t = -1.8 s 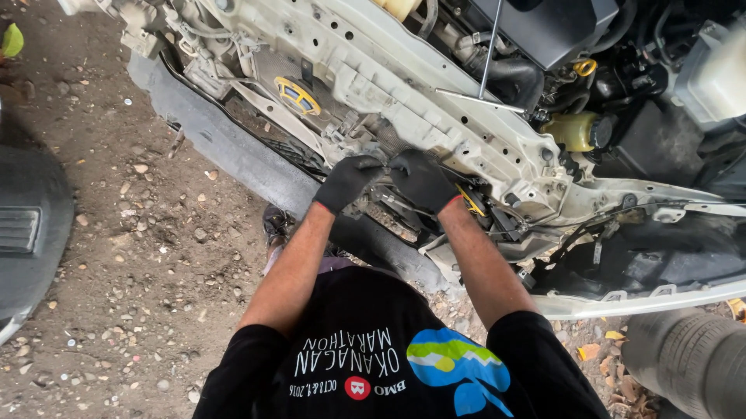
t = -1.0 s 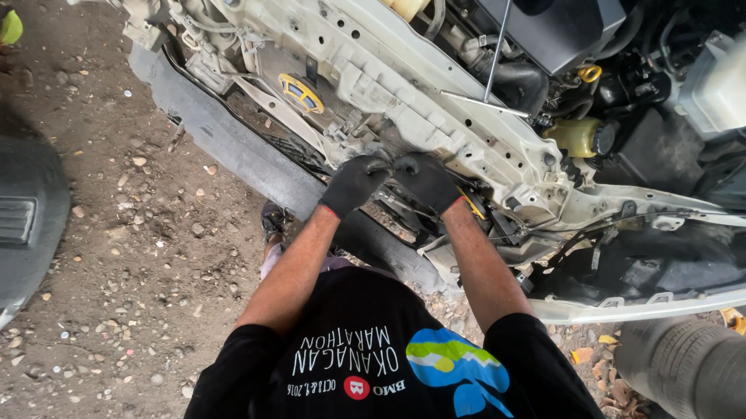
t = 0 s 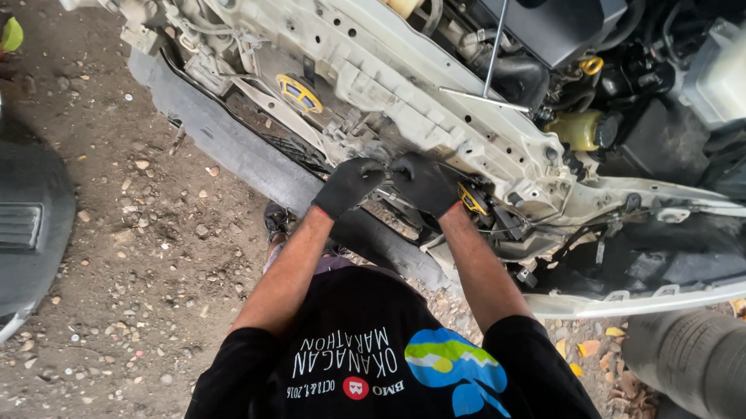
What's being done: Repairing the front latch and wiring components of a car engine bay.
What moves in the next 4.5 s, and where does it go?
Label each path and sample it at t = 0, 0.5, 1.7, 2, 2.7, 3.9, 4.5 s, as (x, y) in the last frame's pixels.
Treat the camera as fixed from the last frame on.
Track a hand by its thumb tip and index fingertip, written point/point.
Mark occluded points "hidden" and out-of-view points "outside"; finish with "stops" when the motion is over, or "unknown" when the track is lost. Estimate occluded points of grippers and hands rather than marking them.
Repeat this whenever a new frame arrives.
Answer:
metal hood latch assembly: (384, 182) (382, 182) (376, 201) (372, 207) (378, 205) (356, 207) (363, 198)
thin hood release cable: (513, 227) (514, 227) (523, 231) (508, 231) (515, 178) (507, 130) (510, 133)
left hand: (383, 178)/(384, 173) (383, 178)/(382, 170) (382, 171)/(392, 167) (371, 174)/(380, 170) (381, 177)/(389, 186) (364, 190)/(372, 194) (366, 188)/(378, 181)
right hand: (394, 176)/(394, 170) (392, 180)/(392, 170) (392, 203)/(405, 180) (385, 250)/(391, 232) (419, 183)/(422, 174) (403, 185)/(398, 182) (399, 183)/(401, 181)

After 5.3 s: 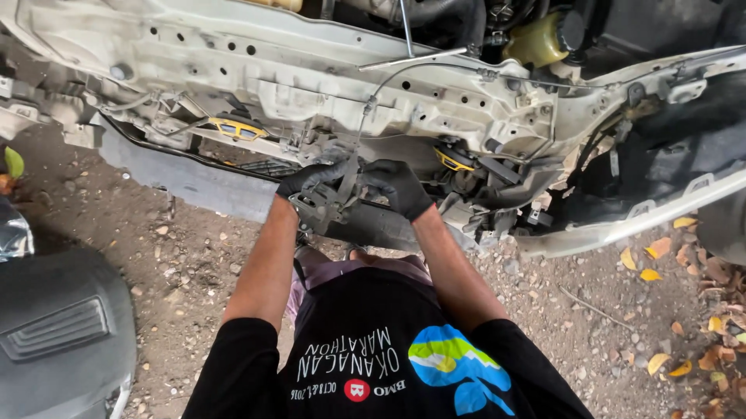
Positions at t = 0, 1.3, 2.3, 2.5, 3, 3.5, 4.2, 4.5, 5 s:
metal hood latch assembly: (328, 200) (338, 205) (334, 203) (335, 203) (333, 209) (340, 205) (353, 197) (351, 198) (338, 209)
thin hood release cable: (466, 66) (463, 72) (457, 68) (458, 67) (459, 82) (461, 84) (461, 75) (462, 82) (462, 89)
left hand: (341, 165)/(352, 167) (350, 174)/(361, 171) (353, 190)/(357, 181) (353, 188)/(358, 179) (362, 198)/(360, 188) (359, 196)/(361, 186) (354, 187)/(353, 184) (357, 190)/(354, 188) (361, 196)/(360, 181)

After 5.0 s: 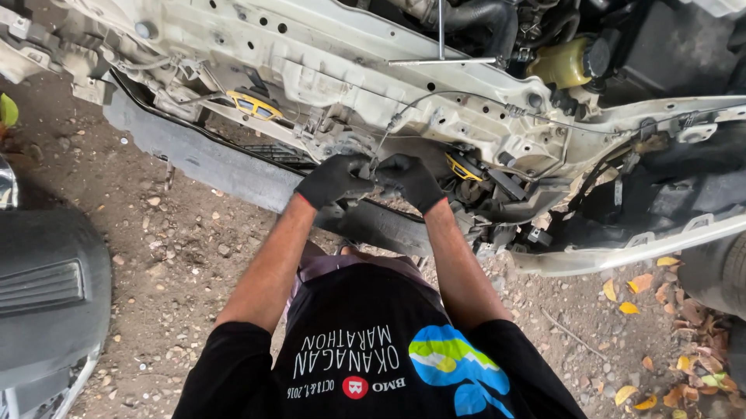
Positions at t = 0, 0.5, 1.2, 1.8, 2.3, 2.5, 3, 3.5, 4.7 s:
metal hood latch assembly: (347, 200) (369, 198) (363, 186) (350, 212) (342, 219) (343, 221) (338, 212) (336, 213) (336, 202)
thin hood release cable: (487, 99) (499, 203) (489, 221) (488, 224) (497, 218) (506, 217) (499, 208) (504, 206) (508, 212)
left hand: (373, 190)/(373, 175) (377, 193)/(375, 168) (374, 178)/(372, 160) (379, 184)/(376, 164) (364, 181)/(364, 173) (367, 183)/(360, 172) (356, 172)/(349, 165) (354, 174)/(352, 164) (356, 168)/(353, 149)
right hand: (382, 173)/(379, 172) (384, 169)/(377, 173) (391, 183)/(384, 176) (389, 179)/(380, 175) (375, 192)/(365, 176) (366, 174)/(349, 154) (361, 171)/(358, 163) (359, 167)/(358, 165) (366, 166)/(364, 160)

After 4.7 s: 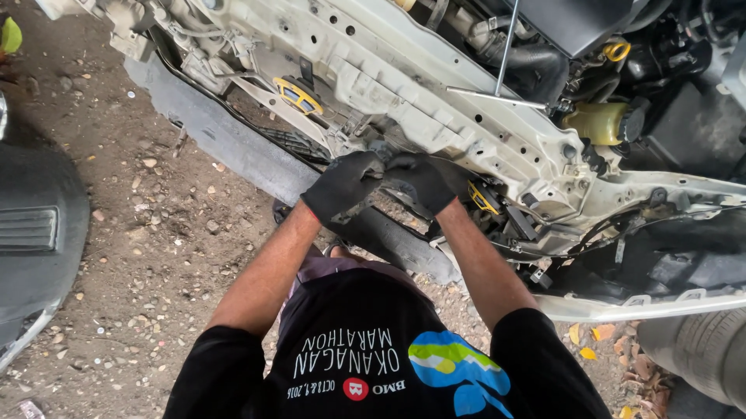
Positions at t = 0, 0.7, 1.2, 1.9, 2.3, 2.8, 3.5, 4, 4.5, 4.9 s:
metal hood latch assembly: (352, 211) (349, 216) (352, 212) (352, 221) (371, 184) (371, 187) (379, 187) (376, 184) stops
thin hood release cable: (519, 253) (520, 259) (520, 256) (525, 222) (525, 218) (522, 219) (526, 216) (528, 217) (535, 226) (535, 225)
left hand: (380, 182)/(380, 163) (377, 189)/(375, 177) (377, 186)/(373, 171) (380, 182)/(388, 162) (380, 185)/(378, 152) (374, 185)/(376, 164) (378, 191)/(399, 166) (379, 189)/(382, 160) stops

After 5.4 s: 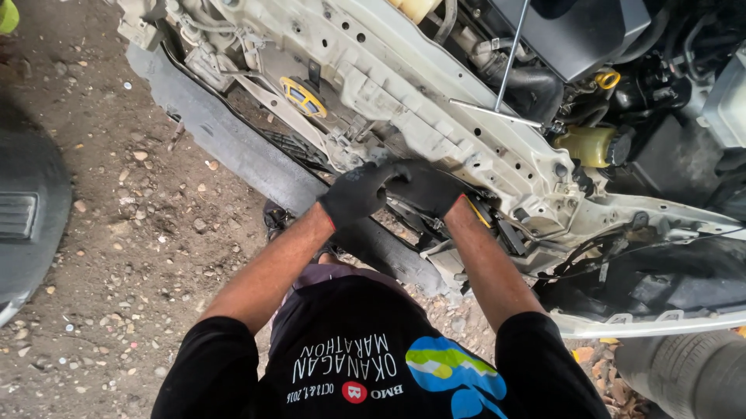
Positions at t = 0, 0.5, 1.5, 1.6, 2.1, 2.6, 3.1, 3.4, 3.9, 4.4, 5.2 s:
metal hood latch assembly: (382, 192) (376, 186) (349, 225) (350, 227) (348, 232) (348, 226) (346, 226) (342, 221) (344, 224) stops
left hand: (383, 190)/(402, 170) (378, 183)/(380, 165) (382, 193)/(394, 167) (381, 195)/(391, 168) (380, 197)/(383, 175) (380, 197)/(384, 179) (378, 192)/(370, 166) (376, 196)/(373, 172) (376, 192)/(372, 178) stops

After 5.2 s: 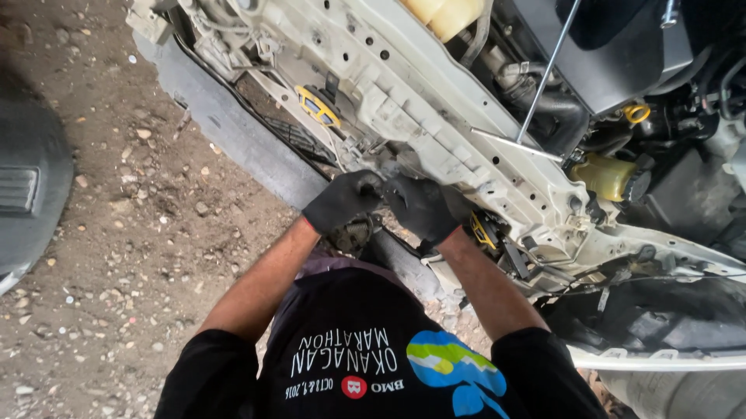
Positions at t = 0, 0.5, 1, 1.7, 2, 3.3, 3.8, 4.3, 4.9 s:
right hand: (386, 191)/(388, 183) (383, 196)/(392, 184) (389, 203)/(391, 193) (391, 200)/(390, 194) (388, 203)/(388, 193) (389, 204)/(388, 193) (385, 205)/(383, 196) (383, 206)/(382, 193) (389, 200)/(397, 201)

